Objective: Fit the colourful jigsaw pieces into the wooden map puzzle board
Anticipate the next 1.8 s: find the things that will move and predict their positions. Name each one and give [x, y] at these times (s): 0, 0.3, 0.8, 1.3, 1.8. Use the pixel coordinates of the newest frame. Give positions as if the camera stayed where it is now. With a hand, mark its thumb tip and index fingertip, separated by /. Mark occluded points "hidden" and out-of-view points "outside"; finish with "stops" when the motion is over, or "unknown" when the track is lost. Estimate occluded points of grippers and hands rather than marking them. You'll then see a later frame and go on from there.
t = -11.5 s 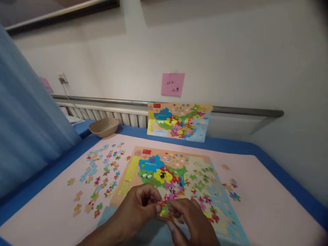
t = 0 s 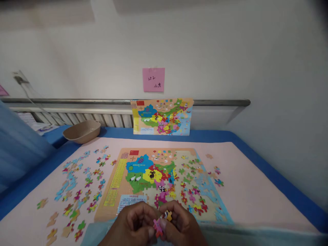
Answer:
yellow, black and white jigsaw piece: [168, 215] [165, 215] [162, 210] stops
left hand: [156, 229]/[157, 226] [155, 231]/[158, 225] [157, 228]/[154, 220] [152, 230]/[154, 221] [150, 232]/[155, 222]
right hand: [156, 219]/[158, 216] [157, 217]/[156, 210] [160, 209]/[158, 204] [160, 208]/[160, 207] [159, 214]/[161, 206]

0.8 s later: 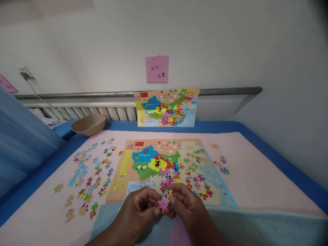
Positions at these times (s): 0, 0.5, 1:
left hand: [164, 209]/[161, 203] [159, 211]/[161, 203] [158, 213]/[162, 205]

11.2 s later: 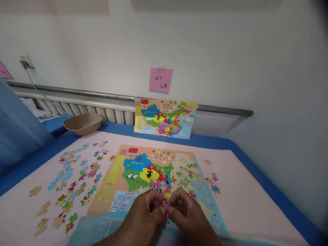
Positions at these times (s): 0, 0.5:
magenta multicoloured jigsaw piece: [166, 204] [164, 212]
right hand: [166, 210]/[172, 208] [169, 221]/[166, 214]

